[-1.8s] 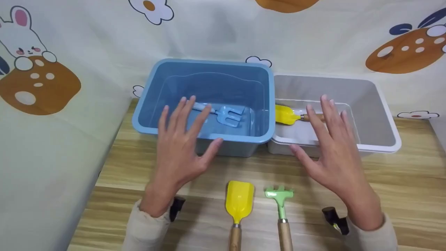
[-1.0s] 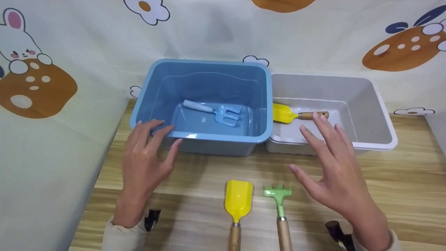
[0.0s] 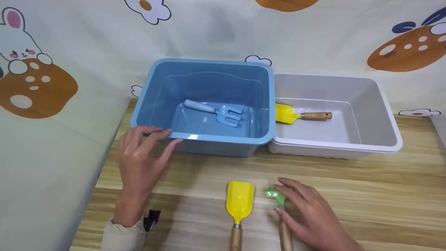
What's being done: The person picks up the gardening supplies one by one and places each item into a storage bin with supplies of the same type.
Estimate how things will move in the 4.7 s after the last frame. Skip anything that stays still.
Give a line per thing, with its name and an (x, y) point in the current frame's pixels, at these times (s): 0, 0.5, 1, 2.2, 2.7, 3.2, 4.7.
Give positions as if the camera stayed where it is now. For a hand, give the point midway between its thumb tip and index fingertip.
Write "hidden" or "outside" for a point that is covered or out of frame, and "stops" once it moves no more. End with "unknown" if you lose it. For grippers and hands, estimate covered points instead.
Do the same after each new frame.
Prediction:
green hand rake with wooden handle: (283, 220) (283, 220) (283, 220) (294, 206) (298, 201) (298, 195) (296, 164)
right hand: (271, 200) (279, 203) (279, 225) (284, 208) (285, 202) (284, 198) (284, 165)

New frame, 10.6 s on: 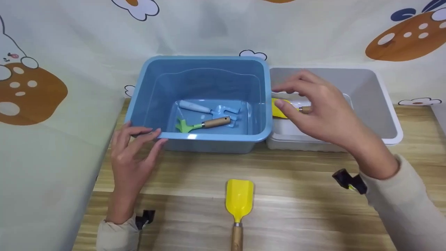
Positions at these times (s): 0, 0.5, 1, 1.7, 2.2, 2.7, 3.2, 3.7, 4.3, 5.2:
left hand: (159, 138) (159, 138) (159, 138) (159, 139) (159, 138) (159, 138) (159, 138) (159, 138) (160, 140) (218, 189)
right hand: (273, 100) (311, 113) (349, 128) (365, 140) (365, 144) (362, 147) stops

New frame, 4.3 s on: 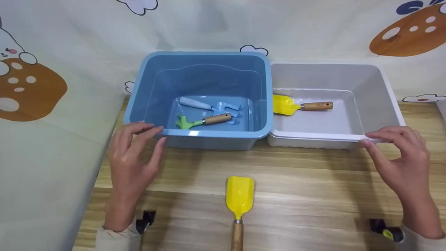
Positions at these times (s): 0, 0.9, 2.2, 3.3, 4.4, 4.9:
yellow square shovel with wooden handle: (238, 215) (238, 215) (239, 215) (235, 209) (233, 205) (232, 205)
left hand: (160, 136) (219, 186) (237, 205) (232, 214) (229, 207) (230, 206)

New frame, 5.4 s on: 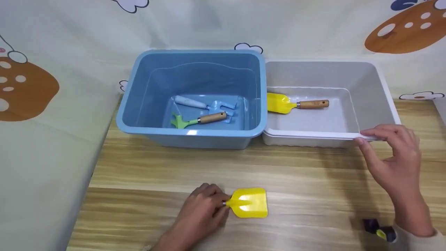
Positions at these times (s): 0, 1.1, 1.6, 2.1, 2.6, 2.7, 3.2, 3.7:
yellow square shovel with wooden handle: (229, 203) (236, 192) (237, 186) (238, 176) (246, 166) (245, 163) (243, 151) (242, 130)
left hand: (226, 204) (234, 195) (237, 189) (238, 179) (245, 170) (245, 167) (243, 154) (241, 135)

